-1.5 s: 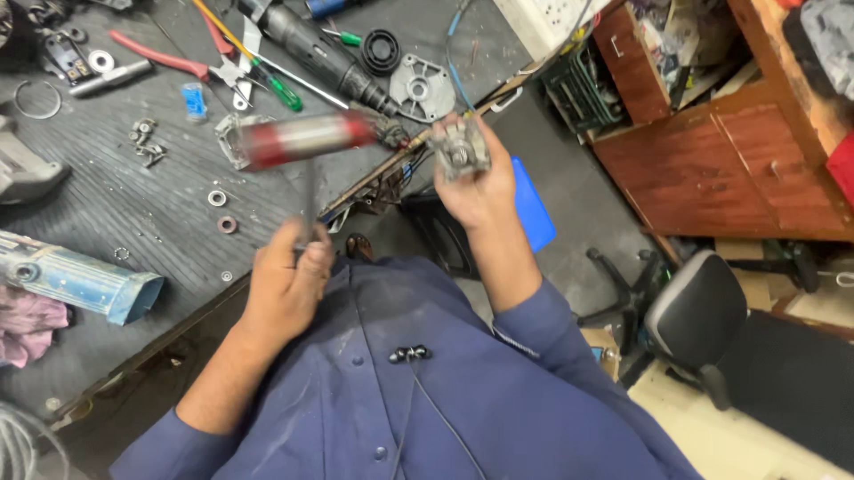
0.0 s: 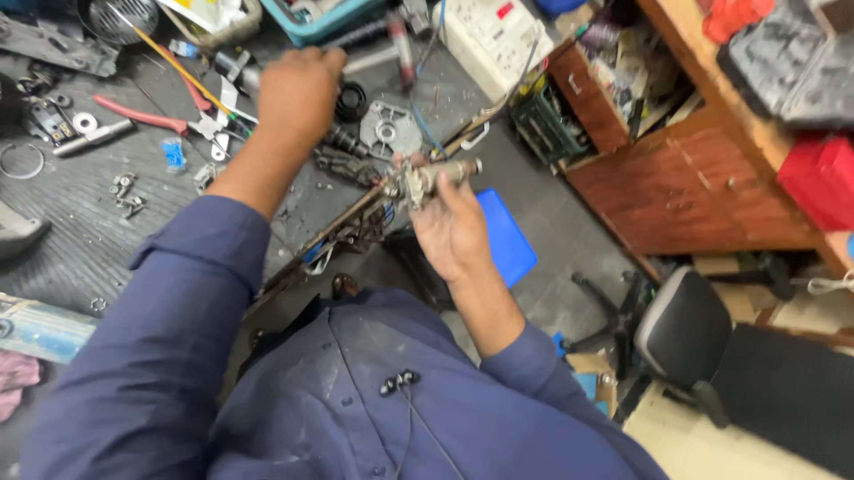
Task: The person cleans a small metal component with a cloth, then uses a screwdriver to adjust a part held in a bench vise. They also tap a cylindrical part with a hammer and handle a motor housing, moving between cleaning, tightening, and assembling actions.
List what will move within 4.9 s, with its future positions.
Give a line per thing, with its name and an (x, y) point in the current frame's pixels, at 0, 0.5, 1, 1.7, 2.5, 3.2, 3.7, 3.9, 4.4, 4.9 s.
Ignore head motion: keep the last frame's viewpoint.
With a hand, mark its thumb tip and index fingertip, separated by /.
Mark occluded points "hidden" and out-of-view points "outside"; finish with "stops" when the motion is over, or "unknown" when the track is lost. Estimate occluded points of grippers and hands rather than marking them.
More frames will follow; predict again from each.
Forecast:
red-headed mallet: (367, 60) (347, 67) stops
motor armature with metal bearing plate: (430, 179) (360, 200) (168, 183) outside outside outside outside outside outside (46, 333)
blue grinder motor housing: (37, 329) (37, 329) (37, 329) (21, 334) outside (18, 416) (29, 422) (39, 384) (17, 345) (30, 370)
left hand: (332, 80)/(332, 69) (357, 249)/(311, 182) (191, 276)/outside unknown
right hand: (443, 176)/(433, 163) (381, 196)/(376, 177) (236, 136)/(179, 159) (112, 365)/(79, 304) outside (36, 452)/outside (32, 461)/outside (30, 447)/outside (25, 436)/outside (31, 391)/(15, 301)

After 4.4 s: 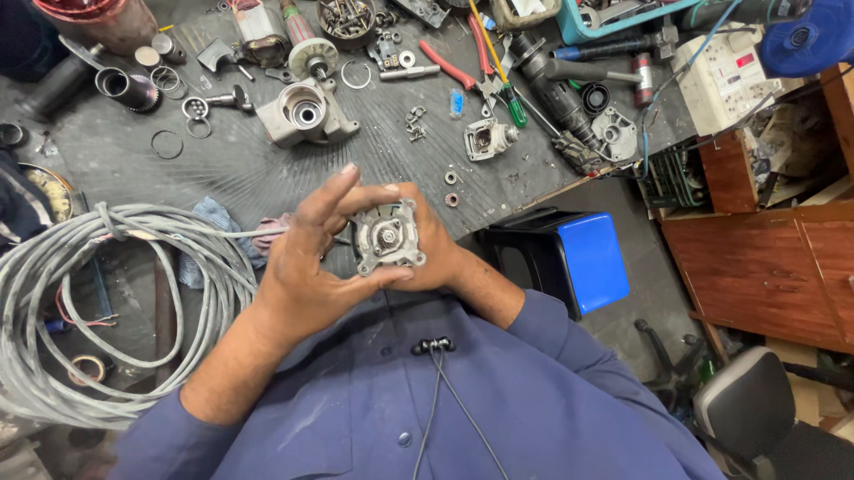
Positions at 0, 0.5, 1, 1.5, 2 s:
motor armature with metal bearing plate: (387, 237) (401, 209) (488, 135) (516, 113) (513, 166)
blue grinder motor housing: (400, 209) (398, 230) (446, 182) (464, 175) (443, 207)
left hand: (399, 279)/(342, 165) (399, 275)/(335, 152) (387, 265)/(373, 196) (399, 257)/(388, 211) (369, 267)/(385, 228)
right hand: (366, 276)/(382, 195) (376, 246)/(394, 179) (480, 166)/(447, 135) (514, 147)/(483, 121) (484, 233)/(468, 132)

